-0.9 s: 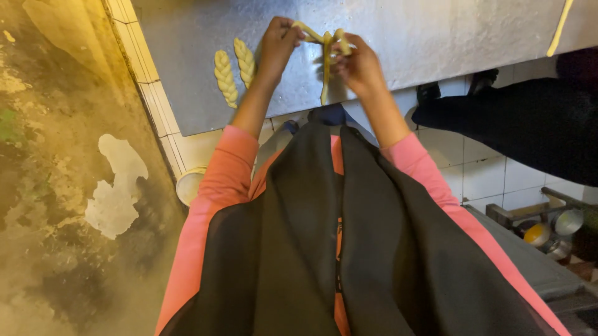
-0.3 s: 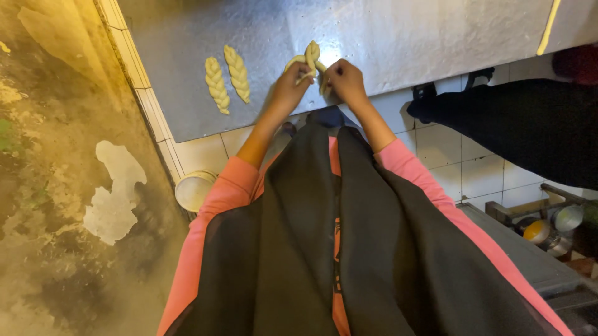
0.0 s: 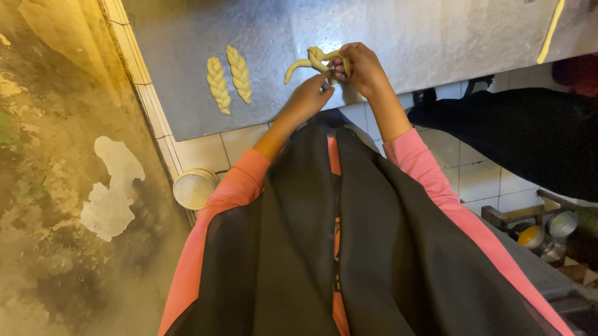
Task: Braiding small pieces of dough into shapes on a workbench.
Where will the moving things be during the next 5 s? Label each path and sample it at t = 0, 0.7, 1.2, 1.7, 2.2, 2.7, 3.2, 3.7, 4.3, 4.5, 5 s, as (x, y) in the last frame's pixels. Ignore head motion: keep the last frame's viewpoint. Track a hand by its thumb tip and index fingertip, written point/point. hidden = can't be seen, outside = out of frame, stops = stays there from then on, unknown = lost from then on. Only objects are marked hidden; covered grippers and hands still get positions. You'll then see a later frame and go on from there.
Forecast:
left hand: (333, 88)/(332, 76) (320, 58)/(332, 38) (307, 75)/(300, 54) (327, 89)/(321, 73) (327, 100)/(322, 94) (312, 72)/(308, 70) (323, 88)/(322, 78) (310, 94)/(307, 76) (318, 88)/(316, 84) (324, 92)/(319, 89) (315, 99)/(320, 89)
right hand: (346, 48)/(343, 49) (316, 86)/(318, 72) (329, 80)/(325, 61) (329, 77)/(335, 57) (314, 72)/(318, 71) (311, 92)/(312, 82) (333, 75)/(338, 69) (318, 84)/(323, 82) (323, 88)/(330, 78) (329, 84)/(334, 82) (324, 80)/(326, 82)

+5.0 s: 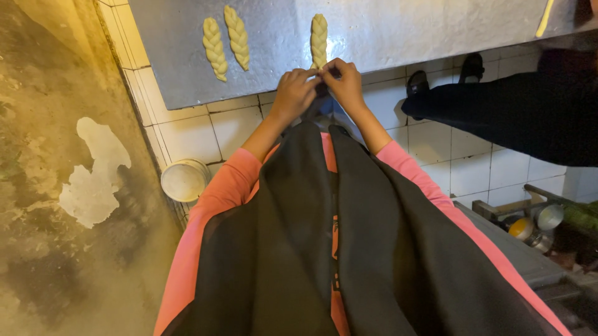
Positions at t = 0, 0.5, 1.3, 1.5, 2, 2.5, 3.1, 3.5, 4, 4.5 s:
braided dough piece: (319, 42) (322, 39) (323, 46) (324, 45) (324, 45) (316, 61) (323, 71) (435, 59) (439, 31) (442, 35)
braided dough piece: (237, 36) (237, 36) (237, 36) (237, 36) (237, 36) (237, 36) (237, 36) (237, 36) (246, 38) (281, 55)
left hand: (314, 90)/(318, 80) (315, 71)/(313, 67) (317, 92)/(319, 79) (316, 94)/(319, 79) (309, 93)/(313, 81) (312, 28)/(313, 26) (333, 44)/(320, 49) (440, 45)/(451, 27) (241, 34)/(213, 23) (244, 61)/(235, 47)
right hand: (323, 71)/(325, 72) (320, 86)/(320, 73) (330, 77)/(333, 70) (328, 74)/(334, 77) (326, 87)/(324, 78) (325, 91)/(327, 83) (326, 90)/(335, 80) (416, 83)/(437, 75) (413, 68)/(422, 58) (398, 66)/(402, 55)

